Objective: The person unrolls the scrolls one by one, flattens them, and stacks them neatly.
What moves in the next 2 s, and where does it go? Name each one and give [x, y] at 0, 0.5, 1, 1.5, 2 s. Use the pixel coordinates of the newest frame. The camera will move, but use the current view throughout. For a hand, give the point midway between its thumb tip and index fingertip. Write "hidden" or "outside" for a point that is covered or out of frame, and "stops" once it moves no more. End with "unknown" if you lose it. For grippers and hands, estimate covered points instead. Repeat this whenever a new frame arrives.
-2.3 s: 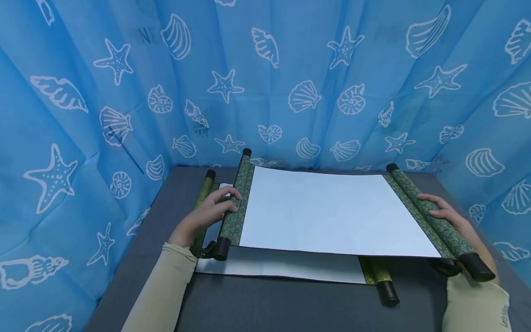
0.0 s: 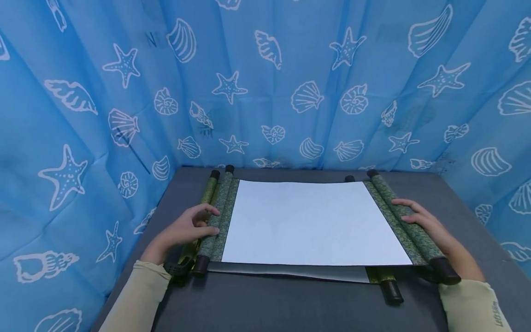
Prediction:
green patterned scroll with white paper: [308, 219] [300, 222] [298, 224] [297, 227] [296, 229]
left hand: [224, 222] [218, 224] [215, 226] stops
right hand: [401, 206] [391, 208] [386, 211] [386, 215] [390, 225]

